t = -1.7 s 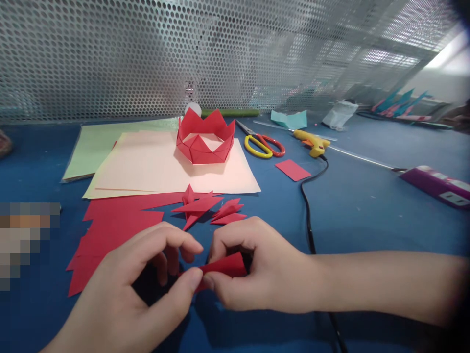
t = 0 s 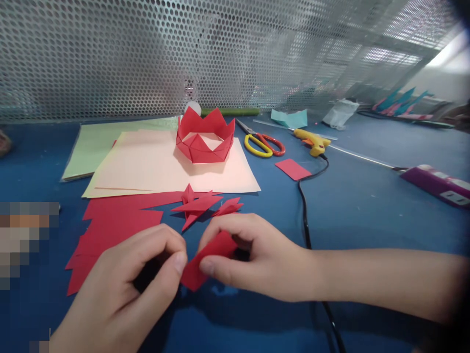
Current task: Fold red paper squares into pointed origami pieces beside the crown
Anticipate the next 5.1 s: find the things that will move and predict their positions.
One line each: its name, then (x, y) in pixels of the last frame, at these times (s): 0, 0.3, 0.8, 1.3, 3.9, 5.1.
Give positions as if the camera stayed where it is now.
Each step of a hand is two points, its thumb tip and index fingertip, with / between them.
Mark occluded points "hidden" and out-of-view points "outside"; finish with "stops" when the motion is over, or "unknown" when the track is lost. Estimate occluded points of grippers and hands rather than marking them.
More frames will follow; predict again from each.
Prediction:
small red origami paper: (208, 259) (204, 240) (197, 241) (190, 276) (210, 288) (214, 289)
left hand: (183, 249)/(179, 282) (191, 257)/(192, 253) (191, 257)/(176, 279) (191, 247)/(178, 276) unknown
right hand: (201, 276)/(209, 267) (209, 242)/(208, 230) (202, 267)/(192, 260) (205, 272)/(203, 277) (206, 265)/(191, 273) (218, 270)/(205, 270)

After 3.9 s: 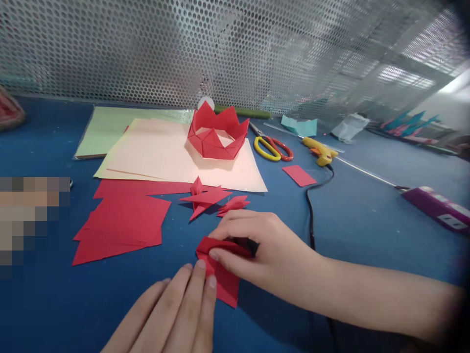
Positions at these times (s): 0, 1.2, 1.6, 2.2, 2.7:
right hand: (218, 251)/(205, 256) (233, 254)/(217, 255) (239, 254)/(216, 255) (236, 253)/(216, 255) (233, 255)/(219, 255)

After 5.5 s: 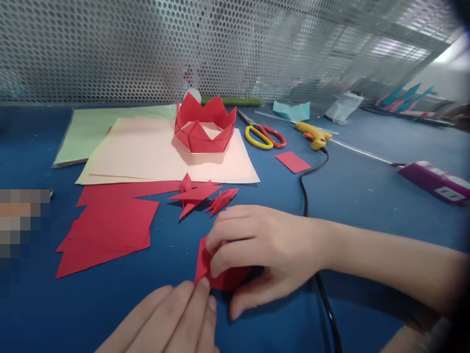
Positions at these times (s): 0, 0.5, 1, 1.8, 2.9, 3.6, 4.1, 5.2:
small red origami paper: (215, 267) (205, 255) (208, 256) (202, 257) (205, 258) (202, 255) (208, 256) (207, 257)
right hand: (223, 313)/(215, 280) (220, 290)/(215, 282) (219, 312)/(208, 284) (211, 286)/(210, 284) (229, 312)/(219, 301) (204, 276)/(215, 274) (227, 291)/(231, 295) (212, 282)/(217, 289)

